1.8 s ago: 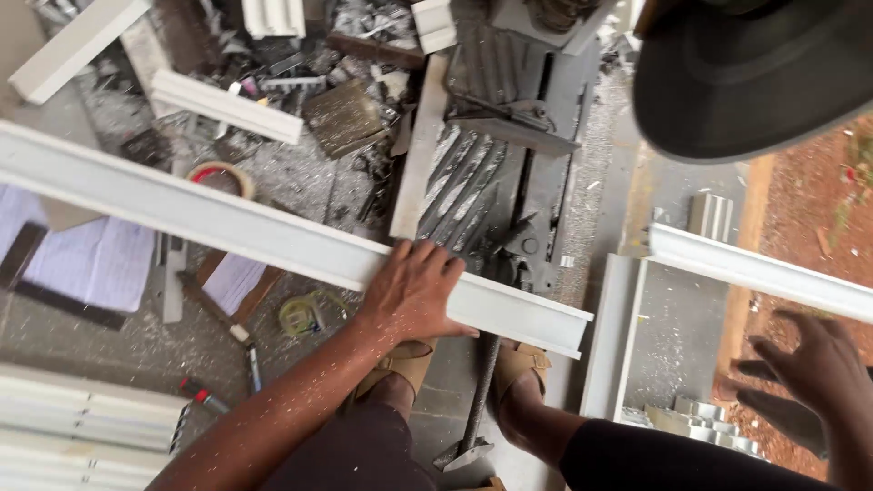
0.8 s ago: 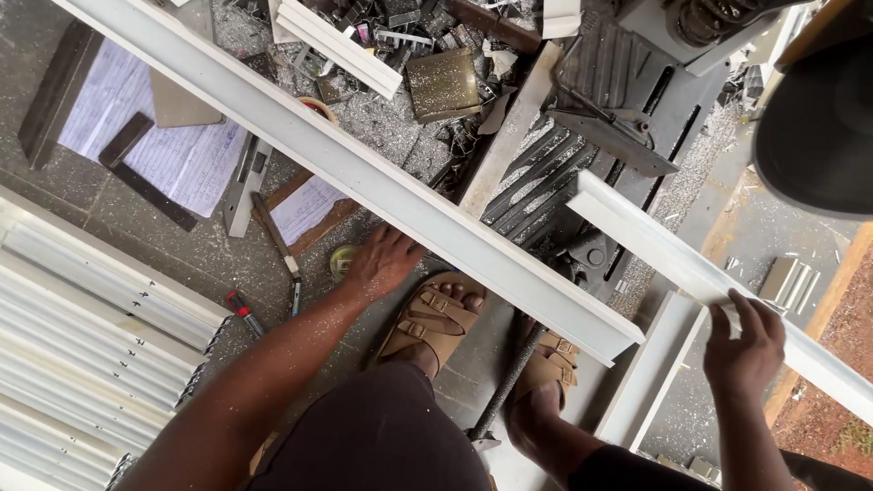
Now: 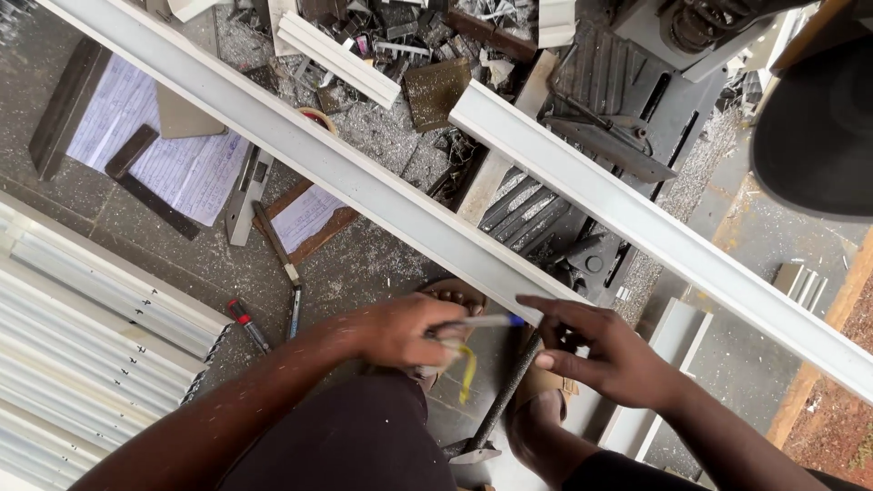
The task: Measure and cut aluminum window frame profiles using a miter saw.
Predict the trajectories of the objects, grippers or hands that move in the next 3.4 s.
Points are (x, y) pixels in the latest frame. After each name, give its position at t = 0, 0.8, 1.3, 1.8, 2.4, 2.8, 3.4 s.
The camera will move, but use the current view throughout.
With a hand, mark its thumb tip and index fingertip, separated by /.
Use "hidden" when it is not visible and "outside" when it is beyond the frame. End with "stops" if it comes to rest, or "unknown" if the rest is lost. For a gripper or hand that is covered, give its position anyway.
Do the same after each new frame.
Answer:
yellow tape measure: (439, 341) (510, 314) (551, 320) (566, 321) (795, 332) (756, 313) (722, 309)
blue ballpoint pen: (480, 322) (539, 319) (562, 307) (575, 304) (767, 314) (740, 297) (705, 292)
left hand: (448, 360)/(438, 345) (513, 305)/(518, 288) (521, 298)/(516, 288) (530, 294)/(520, 285) (299, 23)/(286, 28) (328, 40)/(327, 50) (280, 20)/(270, 32)
right hand: (539, 355)/(532, 327) (526, 345)/(519, 304) (521, 331)/(542, 284) (522, 325)/(543, 278) (738, 318)/(758, 335) (712, 294)/(724, 308) (680, 297)/(697, 298)

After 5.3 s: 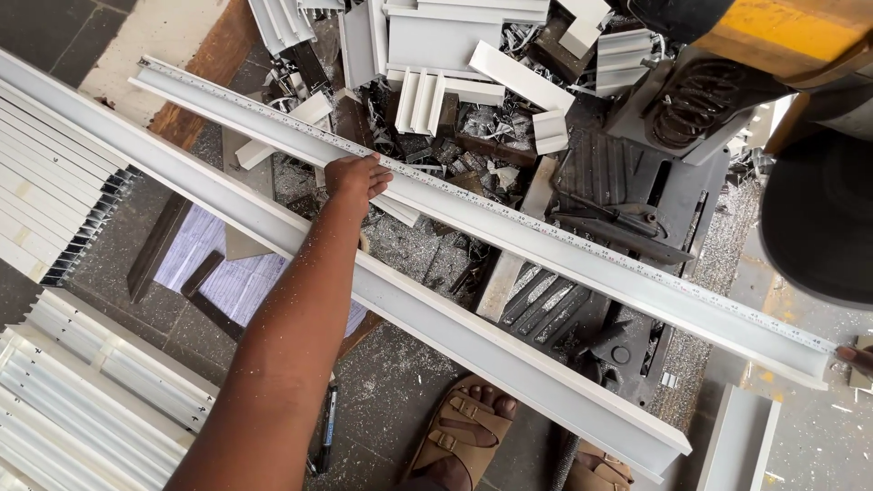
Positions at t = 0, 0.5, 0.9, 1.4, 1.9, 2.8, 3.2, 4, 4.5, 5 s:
white aluminum profile: (471, 215) (471, 215) (471, 215) (431, 187) (464, 193) (504, 244) stops
yellow tape measure: (861, 360) (867, 360) (871, 362) outside (791, 332) (778, 330) (763, 333) (738, 316) (752, 319) (786, 351)
blue ballpoint pen: hidden hidden hidden outside (794, 322) (785, 324) (767, 327) (743, 311) (756, 313) (786, 342)
left hand: (376, 155)/(375, 161) (376, 148)/(374, 154) (379, 149)/(373, 157) (508, 255)/(530, 202) (457, 213)/(479, 168) (434, 163)/(404, 140) (373, 168)/(346, 166) (377, 162)/(352, 157) (385, 173)/(357, 165) (404, 167)/(393, 168)

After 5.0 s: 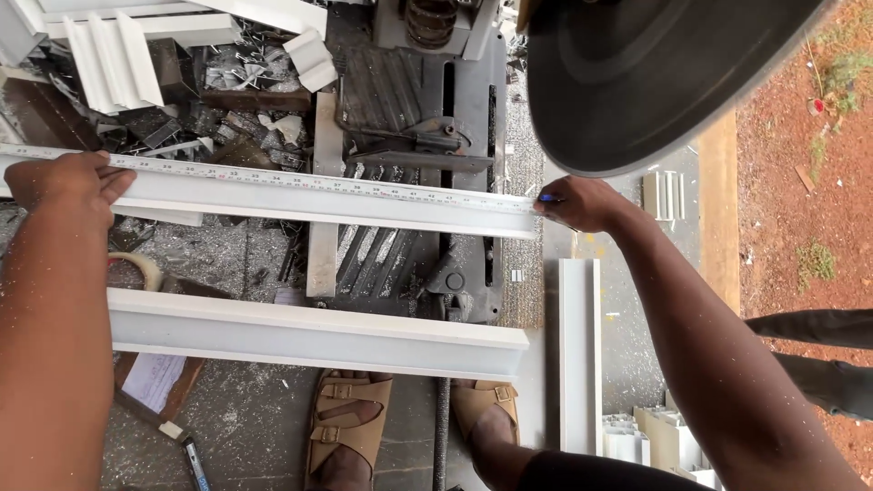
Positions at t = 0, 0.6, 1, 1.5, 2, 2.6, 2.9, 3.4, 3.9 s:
yellow tape measure: (552, 207) (532, 213) (535, 217) (540, 226) (535, 222) stops
blue ballpoint pen: (551, 199) (536, 202) (543, 196) (601, 192) (580, 198) (573, 200) (573, 203) (573, 203) (583, 201)
left hand: (97, 160)/(80, 166) (105, 169)/(112, 174) (118, 167)/(109, 171) (123, 162)/(128, 166) (119, 163)/(119, 168) (124, 162)/(125, 167) stops
right hand: (533, 210)/(540, 207) (512, 215)/(513, 213) (518, 217)/(518, 204) (634, 169)/(598, 193) (546, 200)/(541, 197) (538, 199)/(532, 200) (540, 202)/(534, 204) (538, 200)/(532, 201) (551, 190)/(545, 188)

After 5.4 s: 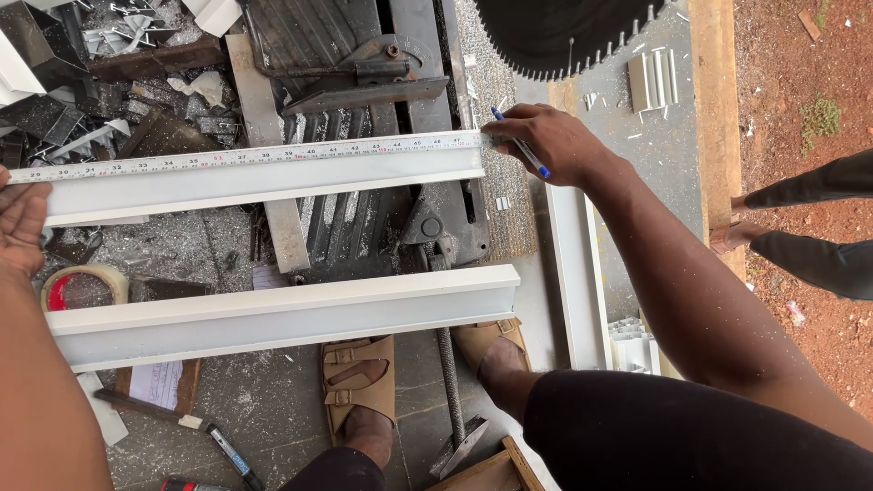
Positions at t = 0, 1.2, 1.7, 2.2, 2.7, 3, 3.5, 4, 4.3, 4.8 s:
yellow tape measure: (502, 139) (497, 142) (503, 143) (497, 142) (494, 144) (493, 146) (490, 145) (499, 146) (501, 143) (497, 159)
blue ballpoint pen: (521, 143) (514, 148) (556, 110) (538, 113) (534, 115) (532, 117) (529, 117) (519, 149) (523, 147) (519, 162)
left hand: outside/(11, 180) (8, 204)/(20, 183) (13, 183)/(22, 192) (8, 200)/(29, 190) (20, 212)/(31, 194) (27, 216)/(38, 194) (22, 213)/(34, 195) (27, 211)/(34, 193) (19, 216)/(28, 195) outside
right hand: (494, 148)/(485, 130) (486, 153)/(482, 130) (510, 105)/(497, 105) (499, 129)/(495, 128) (494, 128)/(492, 130) (494, 129)/(490, 131) (493, 129)/(489, 131) (488, 159)/(489, 129) (494, 162)/(492, 133) (483, 181)/(481, 143)

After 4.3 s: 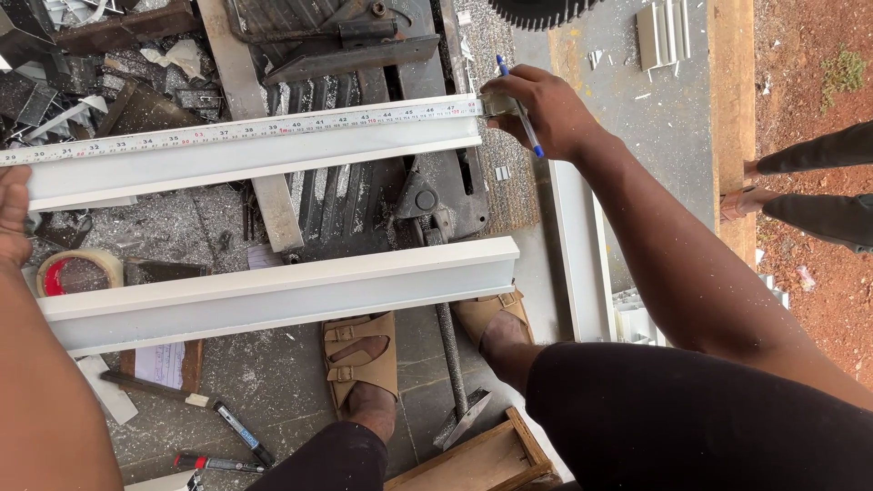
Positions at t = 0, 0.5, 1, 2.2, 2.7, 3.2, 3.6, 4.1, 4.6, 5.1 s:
white aluminum profile: (239, 151) (239, 151) (239, 151) (82, 129) (181, 81) (198, 74) (212, 77) (224, 71) stops
yellow tape measure: (499, 104) (490, 119) (334, 268) hidden (179, 339) (179, 339) hidden hidden hidden hidden
blue ballpoint pen: (520, 106) (513, 122) (391, 253) (172, 350) (172, 350) (172, 350) (172, 350) (172, 350) hidden hidden
yellow miter saw head with blade: (540, 11) (540, 11) (540, 11) (540, 11) outside outside outside outside outside outside
left hand: outside/(4, 165) outside outside/(7, 232) (331, 184)/(287, 100) (336, 111)/(279, 14) (363, 105)/(298, 34) (369, 104)/(306, 33) (375, 101)/(313, 27) stops
right hand: (488, 124)/(486, 90) (475, 144)/(472, 101) (354, 277)/(330, 234) unknown

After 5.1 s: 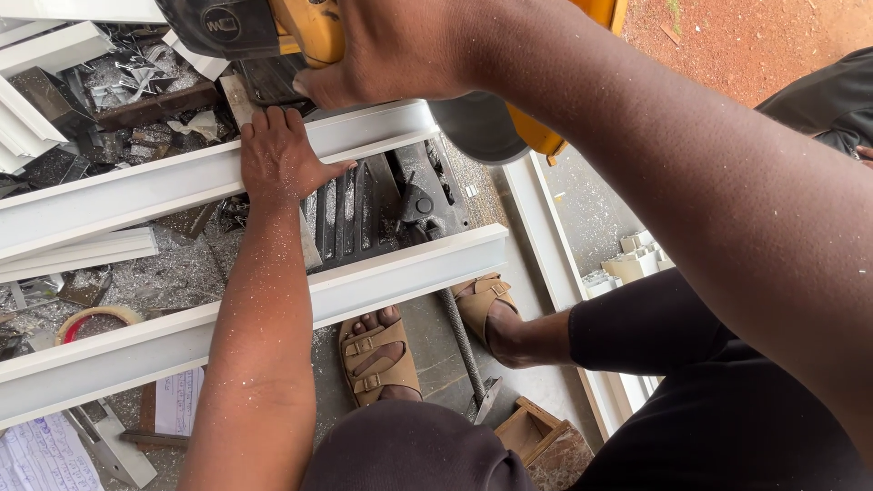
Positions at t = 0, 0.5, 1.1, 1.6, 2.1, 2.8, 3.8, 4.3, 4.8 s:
white aluminum profile: (218, 175) (218, 174) (222, 171) (216, 171) (217, 169) (221, 168) (153, 175) outside outside
yellow miter saw head with blade: (471, 52) (471, 56) (472, 65) (465, 69) (467, 75) (463, 89) (458, 48) outside outside
left hand: (354, 173)/(289, 129) (354, 171)/(287, 122) (353, 171)/(287, 123) (351, 166)/(285, 116) (349, 165)/(284, 115) (352, 164)/(283, 117) (345, 159)/(279, 107) (305, 255)/(268, 247) (254, 449)/(232, 467)
right hand: (312, 90)/(321, 2) (315, 97)/(322, 15) (322, 111)/(334, 36) (325, 116)/(341, 45) (331, 126)/(354, 58) (332, 149)/(375, 84) (312, 133)/(352, 73) unknown

